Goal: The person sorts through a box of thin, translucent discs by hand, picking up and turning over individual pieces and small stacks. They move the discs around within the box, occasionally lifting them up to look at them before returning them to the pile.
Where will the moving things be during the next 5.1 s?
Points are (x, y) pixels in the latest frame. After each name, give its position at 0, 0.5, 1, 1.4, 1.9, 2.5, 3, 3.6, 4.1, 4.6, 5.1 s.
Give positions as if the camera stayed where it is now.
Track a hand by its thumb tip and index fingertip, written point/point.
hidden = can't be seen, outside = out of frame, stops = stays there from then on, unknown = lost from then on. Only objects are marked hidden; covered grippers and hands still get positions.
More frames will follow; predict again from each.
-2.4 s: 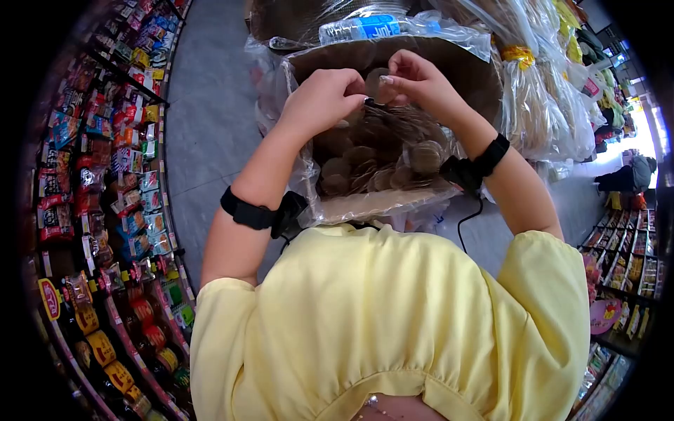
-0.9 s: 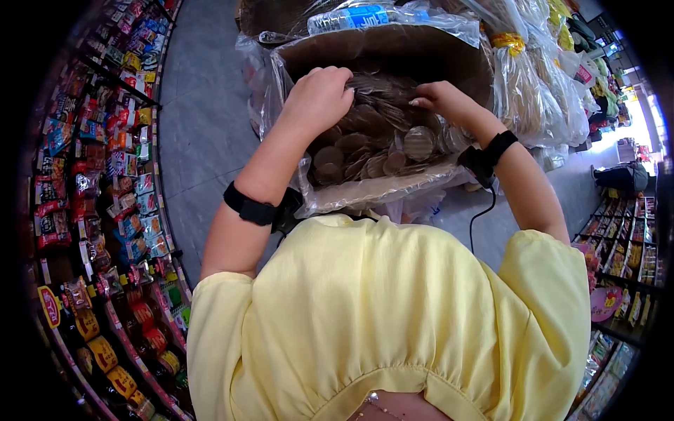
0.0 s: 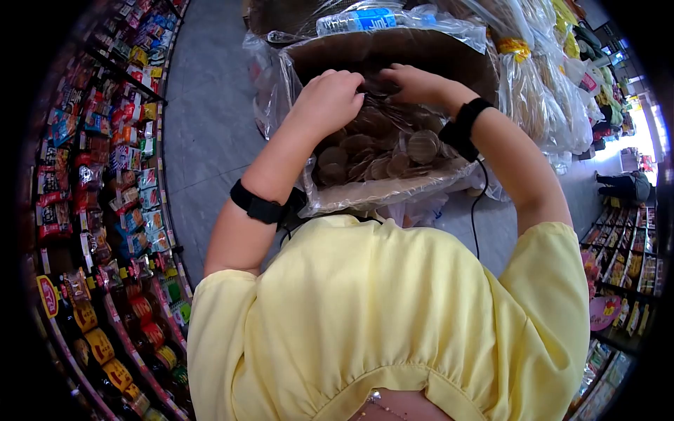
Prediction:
few translucent discs: (381, 84) (392, 62) hidden hidden hidden hidden hidden hidden hidden hidden hidden
small stack of translucent discs: hidden hidden hidden hidden hidden hidden hidden (430, 66) (389, 78) (410, 76) hidden
left hand: (358, 93)/(359, 81) (362, 86)/(360, 70) (356, 91)/(356, 84) (357, 94)/(356, 88) (357, 99)/(357, 91) (361, 101)/(360, 92) (361, 103)/(359, 96) (360, 98)/(359, 87) (353, 77)/(349, 73) (352, 84)/(348, 73) (355, 89)/(352, 80)
right hand: (387, 91)/(381, 77) (394, 65)/(387, 55) (409, 86)/(396, 78) (426, 56)/(429, 58) (439, 99)/(442, 96) (423, 100)/(431, 79) (426, 92)/(426, 76) (437, 80)/(430, 71) (398, 94)/(378, 60) (414, 88)/(393, 57) (439, 114)/(431, 94)

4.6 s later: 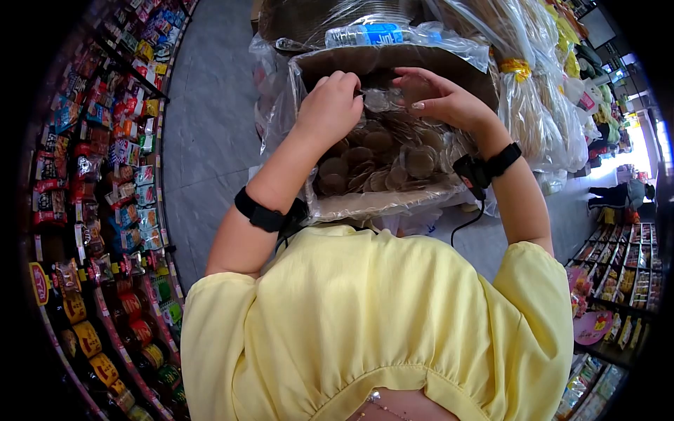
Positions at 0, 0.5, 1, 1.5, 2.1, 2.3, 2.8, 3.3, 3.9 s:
few translucent discs: hidden hidden hidden (404, 94) (379, 99) hidden hidden hidden hidden
left hand: (358, 97)/(354, 86) (360, 103)/(358, 93) (362, 103)/(360, 96) (382, 110)/(384, 95) (373, 115)/(370, 118) (366, 105)/(366, 103) (368, 111)/(366, 106) (366, 113)/(364, 108) (366, 121)/(364, 116)
right hand: (417, 105)/(399, 73) (438, 130)/(431, 110) (435, 89)/(437, 86) (411, 93)/(410, 102) (382, 93)/(384, 91) (428, 80)/(421, 73) (443, 111)/(450, 106) (450, 103)/(450, 97) (435, 113)/(436, 110)

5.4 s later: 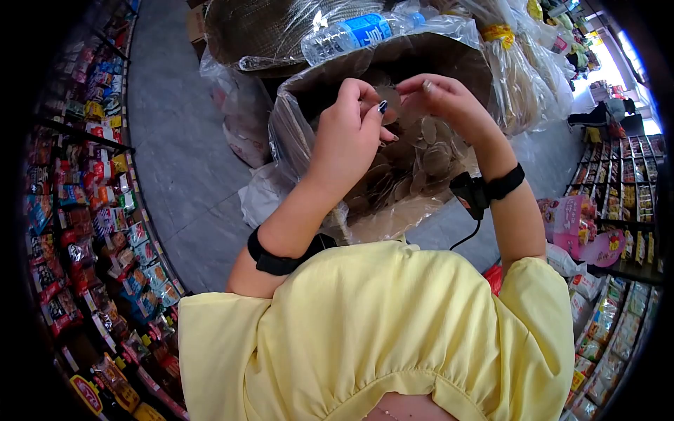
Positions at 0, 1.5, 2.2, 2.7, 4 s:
plastic-lined cardboard box: (384, 137) (384, 137) (384, 137) (384, 137) (397, 130)
thin translucent disc: (385, 104) (403, 148) (394, 145) (396, 142) hidden
left hand: (379, 106)/(376, 95) (402, 156)/(398, 151) (391, 157)/(392, 146) (390, 144)/(394, 137) (394, 167)/(381, 167)
right hand: (419, 88)/(401, 85) (403, 146)/(407, 149) (402, 155)/(398, 150) (405, 145)/(404, 137) (490, 138)/(498, 143)

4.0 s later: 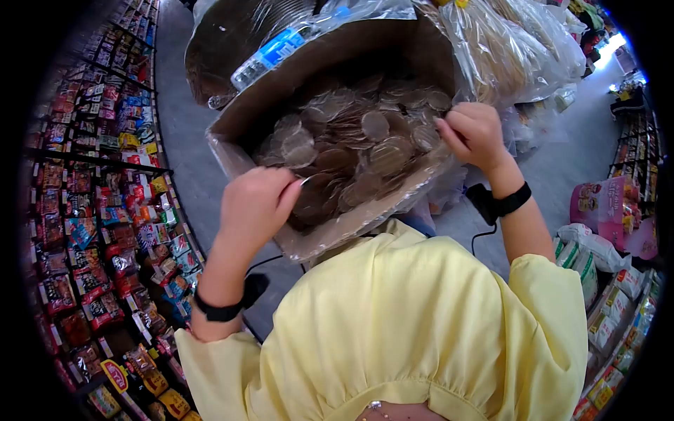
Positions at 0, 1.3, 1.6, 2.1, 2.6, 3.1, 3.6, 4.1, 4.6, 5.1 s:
plastic-lined cardboard box: (342, 135) (364, 126) (360, 122) (367, 122) (367, 120) (363, 119) (369, 119) (362, 124) (360, 119) (355, 125)
left hand: (298, 181)/(287, 182) (435, 121)/(454, 115) (416, 104)/(430, 94) (417, 115)/(436, 115) (377, 97)/(389, 106) (425, 99)/(432, 100) (433, 114)/(429, 99) (436, 117)/(424, 104) (403, 122)/(415, 118) (373, 79)/(379, 66)
right hand: (441, 120)/(455, 124) (474, 116)/(474, 107) (475, 115)/(475, 109) stops

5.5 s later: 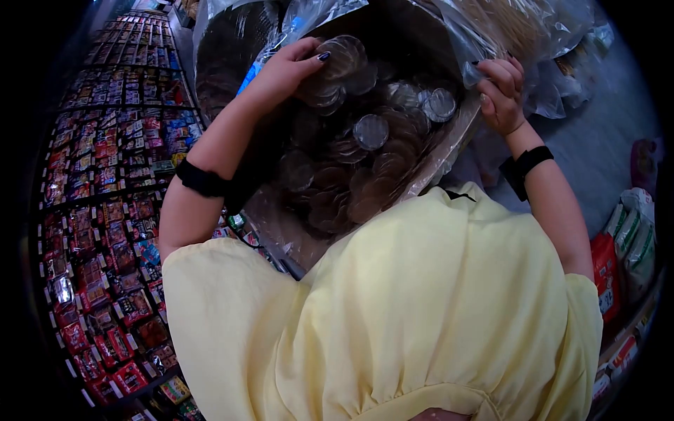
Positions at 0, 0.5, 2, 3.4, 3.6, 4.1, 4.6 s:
plastic-lined cardboard box: (348, 128) (351, 133) (361, 132) (364, 120) (366, 123) (356, 133) (326, 153)
handful of translucent discs: (337, 72) (356, 87) hidden hidden hidden hidden hidden
left hand: (324, 59)/(330, 48) (320, 75)/(329, 49) (395, 75)/(395, 50) (301, 124)/(333, 131) (309, 103)/(337, 112) (319, 74)/(319, 82) (263, 210)/(227, 198)
right hand: (482, 91)/(478, 83) (483, 92)/(479, 82) (484, 94)/(479, 83) (473, 104)/(470, 97) (474, 103)/(469, 97) (478, 102)/(477, 97) (321, 208)/(308, 206)

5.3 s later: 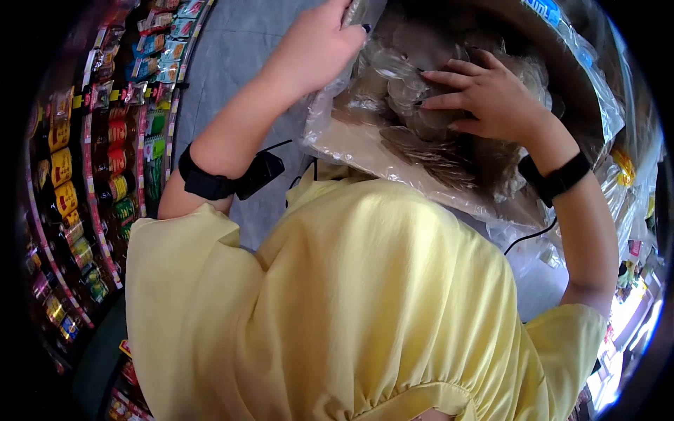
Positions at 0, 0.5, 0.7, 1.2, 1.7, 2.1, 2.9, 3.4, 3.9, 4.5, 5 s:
plastic-lined cardboard box: (458, 89) (467, 104) (465, 103) (470, 104) (467, 101) (463, 100) (470, 97) stops
handful of translucent discs: hidden hidden hidden hidden hidden hidden hidden (438, 131) (513, 63) (489, 46) hidden
handful of translucent discs: hidden hidden hidden hidden hidden hidden (450, 147) (451, 136) (566, 120) (558, 132) (551, 143)
left hand: (359, 28)/outside (361, 29)/outside (361, 29)/outside (361, 28)/outside (362, 28)/outside (359, 26)/outside (399, 147)/(411, 127) (425, 133)/(444, 119) (511, 41)/(509, 29) (509, 32)/(515, 29) (468, 152)/(486, 173)
right hand: (459, 121)/(431, 102) (529, 140)/(510, 113) (544, 145)/(528, 116) (494, 156)/(477, 131) (460, 177)/(440, 140) (440, 143)/(435, 123) (467, 163)/(469, 141) (467, 148)/(466, 140) (567, 120)/(575, 101) (575, 142)/(582, 127) (584, 150)/(588, 139)

